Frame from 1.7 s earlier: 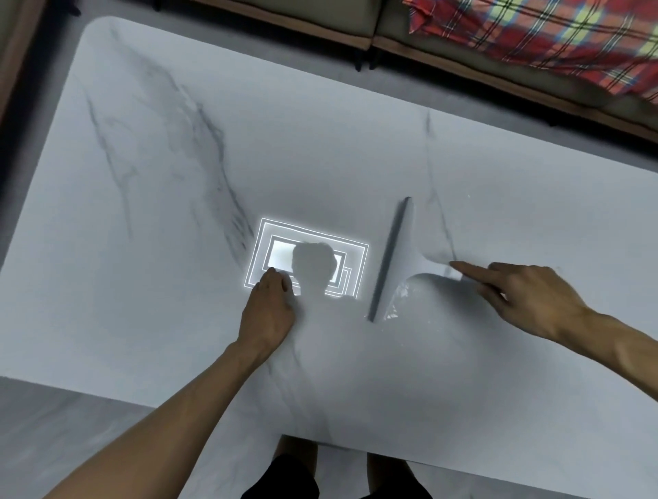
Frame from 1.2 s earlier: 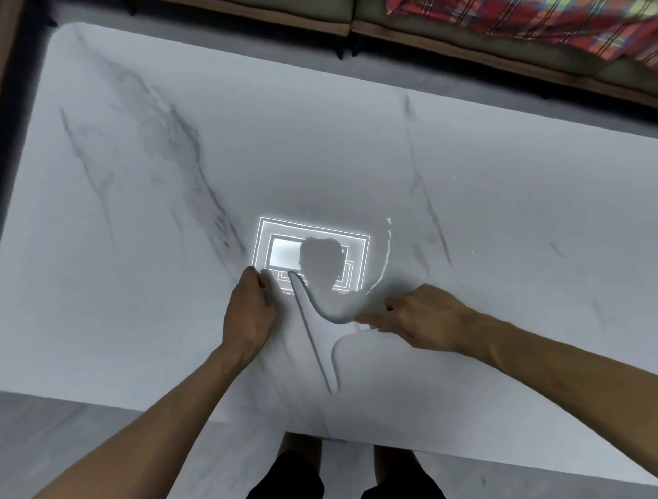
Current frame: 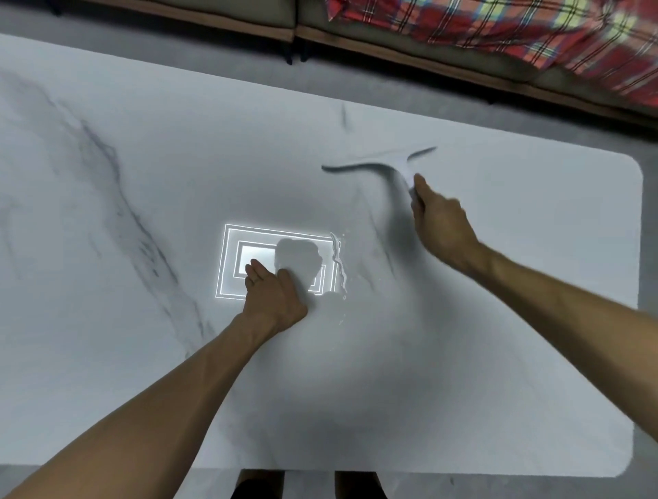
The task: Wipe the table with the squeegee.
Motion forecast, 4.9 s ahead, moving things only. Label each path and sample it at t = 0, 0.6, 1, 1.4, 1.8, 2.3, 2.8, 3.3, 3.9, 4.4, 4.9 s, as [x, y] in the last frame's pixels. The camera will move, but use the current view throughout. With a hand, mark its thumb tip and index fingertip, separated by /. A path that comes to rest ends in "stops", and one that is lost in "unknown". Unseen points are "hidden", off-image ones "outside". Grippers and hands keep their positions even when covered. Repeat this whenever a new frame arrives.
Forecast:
white plastic squeegee: [394, 162] [469, 140] [431, 238] [385, 125] [369, 228] [448, 271] [342, 417] [280, 490] [443, 416] [374, 479] [491, 415]
left hand: [285, 293]/[276, 277] [288, 289]/[272, 275] [284, 292]/[275, 272] [283, 297]/[277, 273] [283, 293]/[271, 272] [288, 296]/[272, 284] [250, 383]/[249, 377] [249, 463]/[241, 461] [306, 456]/[302, 431] [298, 450]/[292, 422] [308, 450]/[299, 428]
right hand: [418, 196]/[418, 180] [473, 168]/[465, 174] [448, 265]/[439, 265] [390, 155]/[388, 149] [422, 261]/[406, 236] [508, 315]/[492, 288] [408, 427]/[381, 394] [338, 468]/[311, 458] [504, 425]/[475, 400] [422, 463]/[397, 447] [552, 418]/[519, 395]

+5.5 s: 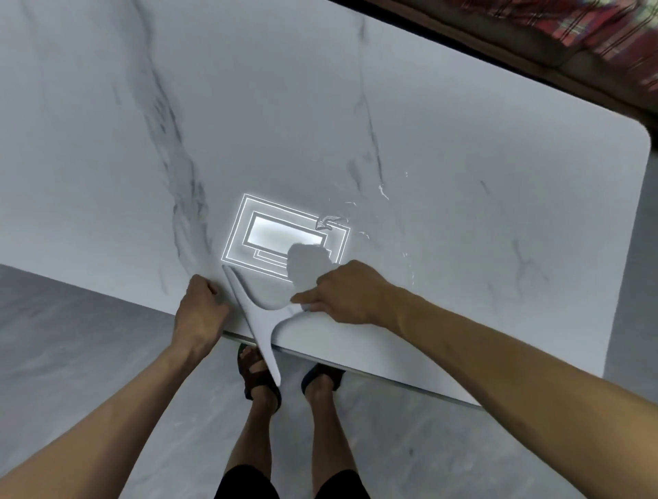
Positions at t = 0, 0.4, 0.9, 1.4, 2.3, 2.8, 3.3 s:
white plastic squeegee: [266, 320] [358, 243] [444, 240] [265, 331] [487, 187] [495, 63] [538, 167]
left hand: [220, 297]/[214, 295] [261, 288]/[261, 276] [295, 240]/[284, 260] [220, 244]/[219, 253] [340, 229]/[335, 212] [388, 223]/[378, 210] [406, 215]/[389, 193]
right hand: [314, 296]/[294, 292] [419, 242]/[400, 233] [505, 244]/[484, 233] [317, 301]/[290, 303] [547, 196]/[529, 194] [510, 91]/[500, 95] [581, 186]/[564, 168]

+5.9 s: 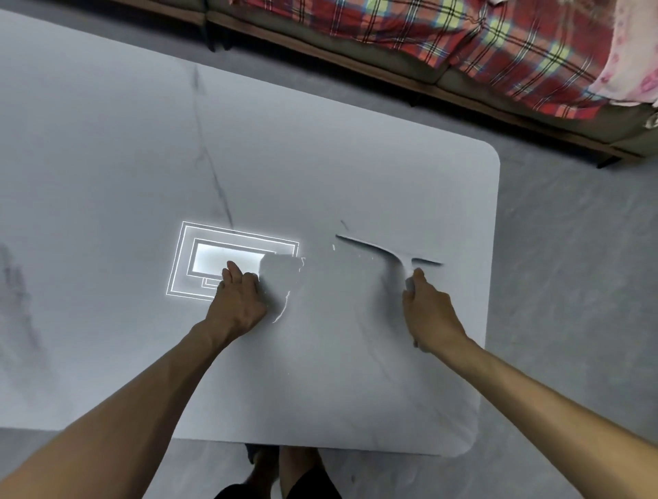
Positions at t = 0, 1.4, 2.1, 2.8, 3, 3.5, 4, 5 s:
white plastic squeegee: [404, 256] [363, 388] [183, 468] [295, 323] [355, 315] [392, 253] [371, 158] [409, 155]
left hand: [254, 297]/[247, 273] [226, 434]/[226, 413] [113, 442]/[108, 439] [223, 377]/[218, 369] [254, 374]/[249, 364] [274, 354]/[267, 355] [297, 336]/[284, 320] [297, 337]/[284, 320]
right hand: [410, 288]/[415, 268] [416, 394]/[394, 369] [242, 411]/[203, 425] [347, 318]/[329, 305] [407, 317]/[388, 301] [444, 269]/[433, 257] [386, 183]/[378, 174] [420, 174]/[415, 174]

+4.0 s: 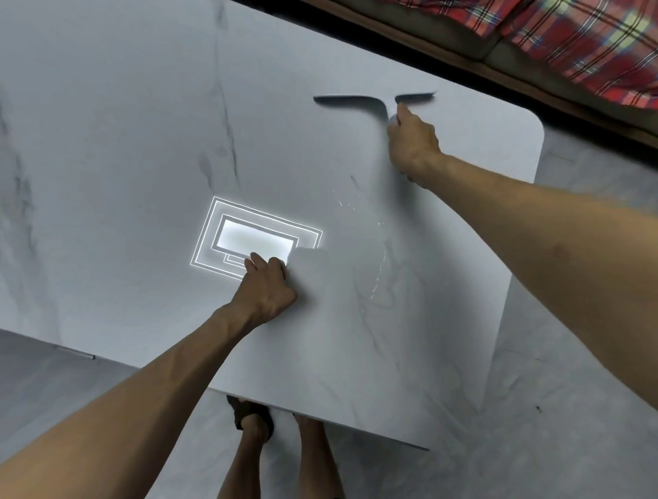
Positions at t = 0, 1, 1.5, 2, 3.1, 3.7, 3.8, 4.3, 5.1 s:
white plastic squeegee: [388, 98] [432, 99] [468, 225] [508, 140] [501, 251] [273, 362] [248, 400] [333, 397] [406, 443]
left hand: [285, 287]/[276, 270] [284, 286]/[274, 269] [324, 289]/[318, 273] [347, 273]/[331, 251] [332, 287]/[328, 271] [207, 324]/[205, 326] [201, 338]/[199, 341] [283, 387]/[285, 380] [295, 412]/[295, 400]
right hand: [401, 127]/[395, 119] [443, 121]/[438, 124] [505, 245]/[502, 226] [517, 170]/[510, 167] [502, 291]/[510, 272] [333, 380]/[328, 360] [310, 399]/[301, 381] [395, 410]/[378, 385] [453, 439]/[428, 416]

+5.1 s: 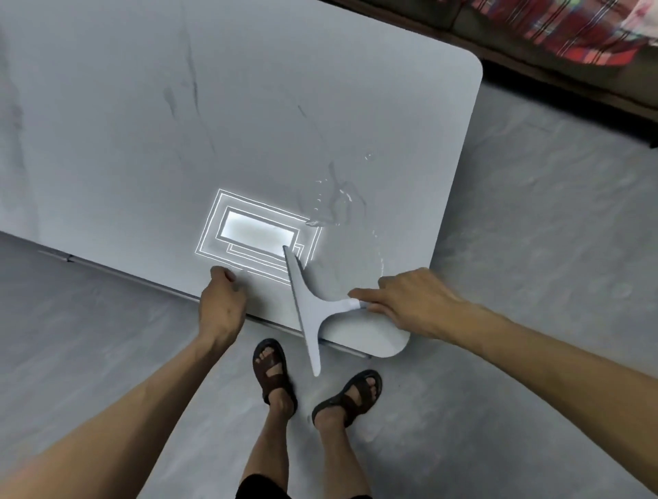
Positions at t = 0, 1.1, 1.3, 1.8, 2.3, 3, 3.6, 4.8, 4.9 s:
white plastic squeegee: [317, 309] [414, 168] [438, 75] [356, 79] [420, 180] [382, 191] [484, 206] [381, 309] [411, 296]
left hand: [227, 292]/[228, 282] [300, 247]/[297, 245] [300, 245]/[293, 235] [298, 247]/[295, 235] [308, 248]/[292, 230] [302, 275]/[303, 264] [309, 271]/[306, 260] [332, 347]/[332, 336] [342, 345]/[343, 335]
right hand: [357, 303]/[342, 291] [463, 187]/[455, 186] [447, 93]/[444, 116] [378, 108]/[373, 101] [468, 205]/[455, 186] [431, 202]/[421, 190] [532, 215]/[519, 205] [425, 293]/[405, 283] [455, 282]/[433, 273]

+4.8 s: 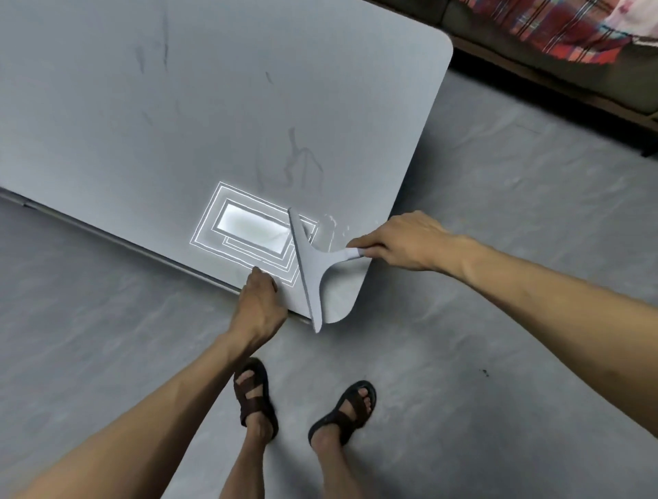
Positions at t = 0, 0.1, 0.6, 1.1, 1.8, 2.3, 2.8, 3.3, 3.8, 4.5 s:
white plastic squeegee: [318, 263] [349, 253] [421, 247] [245, 298] [409, 227] [359, 221] [423, 256] [214, 300] [260, 249] [452, 237]
left hand: [273, 306]/[274, 295] [283, 304]/[285, 295] [287, 301]/[285, 296] [221, 301]/[216, 294] [292, 290]/[287, 278] [286, 291]/[286, 281] [281, 293]/[283, 286] [183, 292]/[175, 286] [227, 287]/[224, 279] [299, 300]/[296, 283]
right hand: [361, 247]/[346, 240] [391, 238]/[374, 231] [467, 240]/[447, 233] [285, 276]/[271, 276] [459, 233]/[445, 226] [405, 219]/[392, 212] [468, 261]/[453, 252] [248, 277]/[240, 278] [304, 232]/[293, 229] [501, 247]/[488, 241]

